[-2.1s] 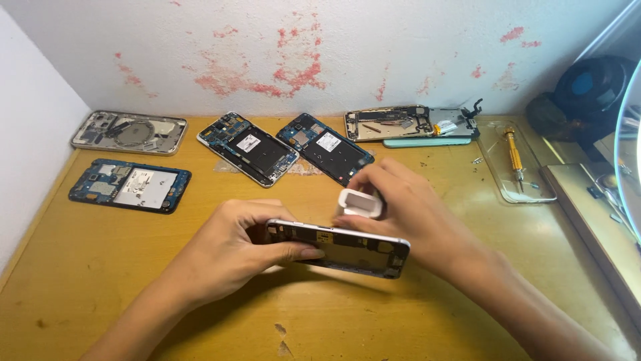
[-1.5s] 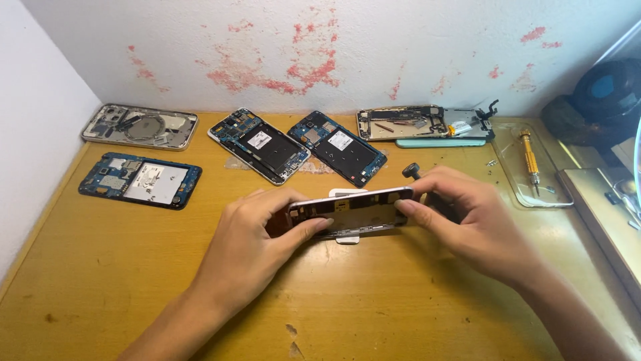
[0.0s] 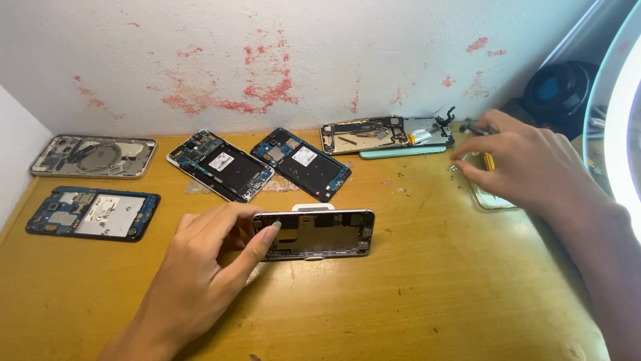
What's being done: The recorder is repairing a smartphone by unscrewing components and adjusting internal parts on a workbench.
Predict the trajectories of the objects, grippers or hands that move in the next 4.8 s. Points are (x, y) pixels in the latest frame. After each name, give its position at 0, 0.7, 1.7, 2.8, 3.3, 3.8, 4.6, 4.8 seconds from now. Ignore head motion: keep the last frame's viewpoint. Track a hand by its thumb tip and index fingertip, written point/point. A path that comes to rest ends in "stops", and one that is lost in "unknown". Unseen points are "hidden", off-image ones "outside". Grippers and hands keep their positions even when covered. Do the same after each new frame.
black precision screwdriver: (481, 129) (466, 141) (477, 134) (338, 267) (326, 263) (339, 245) (375, 230) (383, 235)
small thin metal bracket: (453, 167) (452, 168) (455, 159) (300, 291) stops
left hand: (271, 238)/(262, 218) (276, 248)/(262, 221) (267, 242)/(261, 218) (292, 274)/(281, 271) (290, 293)/(282, 287) (304, 293)/(301, 283) (282, 241)/(280, 232) (258, 220)/(249, 202)
right hand: (462, 166)/(463, 163) (460, 172)/(467, 167) (463, 163)/(474, 160) (319, 304)/(318, 284) (318, 303)/(326, 285) (328, 288)/(331, 266) (349, 261)/(346, 247) (353, 260)/(348, 248)

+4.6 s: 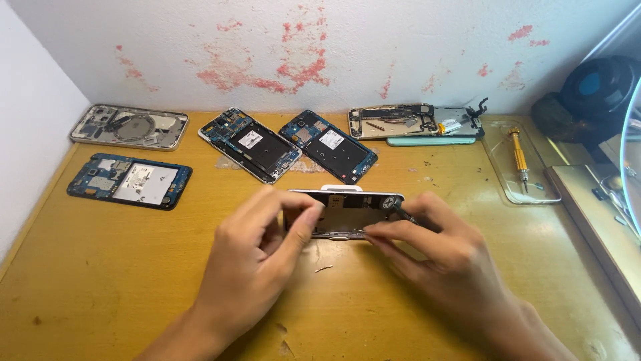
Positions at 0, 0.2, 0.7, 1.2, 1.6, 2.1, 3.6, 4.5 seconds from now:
black precision screwdriver: (405, 214) (411, 219) (404, 215) (393, 222) (354, 244) (355, 224) (380, 229) (411, 203)
small thin metal bracket: (324, 269) (324, 269) (324, 269) (324, 269) (322, 268) (329, 255) hidden hidden
left hand: (314, 218)/(311, 210) (293, 196)/(283, 178) (297, 200)/(305, 179) (298, 202)/(303, 185) (295, 204)/(302, 189) (301, 215)/(293, 196) (324, 234)/(317, 236) (297, 207)/(293, 178)
right hand: (376, 243)/(375, 228) (380, 242)/(375, 230) (379, 245)/(378, 231) (375, 252)/(373, 238) (337, 279)/(340, 267) (341, 265)/(345, 249) (358, 254)/(352, 236) (391, 226)/(376, 198)

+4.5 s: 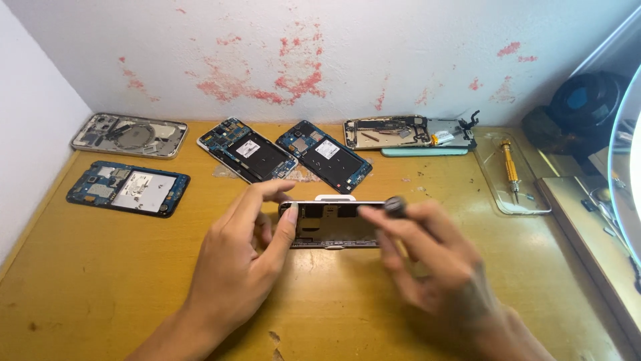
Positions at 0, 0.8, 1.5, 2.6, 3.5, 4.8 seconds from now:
black precision screwdriver: (405, 213) (506, 160) (470, 180) (393, 222) (389, 230) (389, 255)
left hand: (295, 216)/(291, 187) (296, 215)/(294, 210) (332, 260)/(320, 229) (339, 275)/(328, 267) (337, 274)/(325, 267) (340, 281)/(331, 273)
right hand: (385, 235)/(371, 208) (505, 156)/(516, 124) (477, 166)/(487, 138) (388, 222)/(423, 168) (380, 239)/(422, 180) (380, 255)/(373, 199)

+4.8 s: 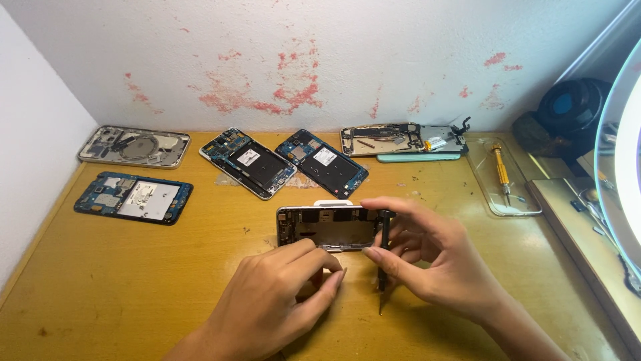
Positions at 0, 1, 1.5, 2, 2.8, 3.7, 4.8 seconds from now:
black precision screwdriver: (384, 257) (388, 229) (388, 231) (387, 233) (413, 207) stops
left hand: (336, 283)/(328, 275) (338, 286)/(329, 274) (338, 285)/(328, 273) (338, 282)/(328, 271) (331, 269)/(328, 213) (326, 267)/(325, 206) (324, 267)/(326, 206)
right hand: (375, 257)/(368, 203) (382, 229)/(407, 183) (381, 231)/(408, 184) (380, 236)/(408, 187) (392, 220)/(421, 173) stops

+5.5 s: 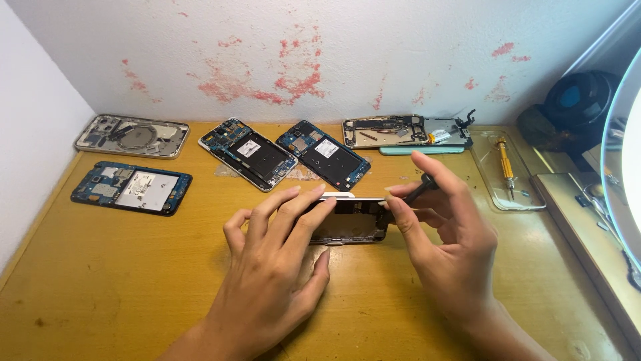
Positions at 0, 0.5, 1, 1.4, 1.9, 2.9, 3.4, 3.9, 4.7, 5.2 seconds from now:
black precision screwdriver: (414, 194) (377, 198) (381, 194) (379, 191) (383, 198) (515, 151) (465, 161) (396, 202) (388, 209) (387, 209)
left hand: (323, 261)/(330, 198) (322, 259)/(329, 197) (321, 256)/(330, 198) (318, 255)/(328, 200) (319, 256)/(328, 197) (295, 232)/(311, 198) (292, 229)/(309, 195) (337, 267)/(330, 234) (334, 268)/(325, 254) (331, 265)/(326, 250)
right hand: (393, 204)/(419, 154) (382, 172)/(374, 135) (376, 185)/(374, 144) (373, 182)/(369, 145) (364, 207)/(378, 157) (502, 144)/(543, 109) (458, 146)/(497, 113) (383, 198)/(424, 154) (370, 209)/(413, 159) (370, 209)/(412, 159)

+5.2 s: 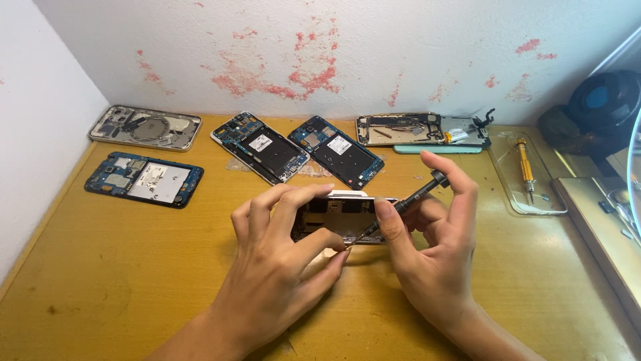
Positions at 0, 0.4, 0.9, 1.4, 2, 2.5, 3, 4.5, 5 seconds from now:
black precision screwdriver: (401, 208) (400, 207) (401, 208) (399, 207) (397, 210) (410, 202) (403, 202) (511, 140) (546, 153)
left hand: (341, 263)/(337, 248) (339, 266)/(335, 251) (340, 266)/(338, 248) (339, 264)/(334, 250) (339, 263)/(334, 249) (347, 265)/(332, 187) (340, 261)/(337, 189) (327, 254)/(340, 189) (330, 255)/(345, 192)
right hand: (383, 207)/(429, 157) (383, 209)/(431, 158) (384, 209)/(431, 158) (380, 211)/(428, 158) (377, 215)/(426, 161) (385, 205)/(438, 156) (380, 205)/(425, 155) (500, 129)/(553, 93) (530, 143)/(580, 110)

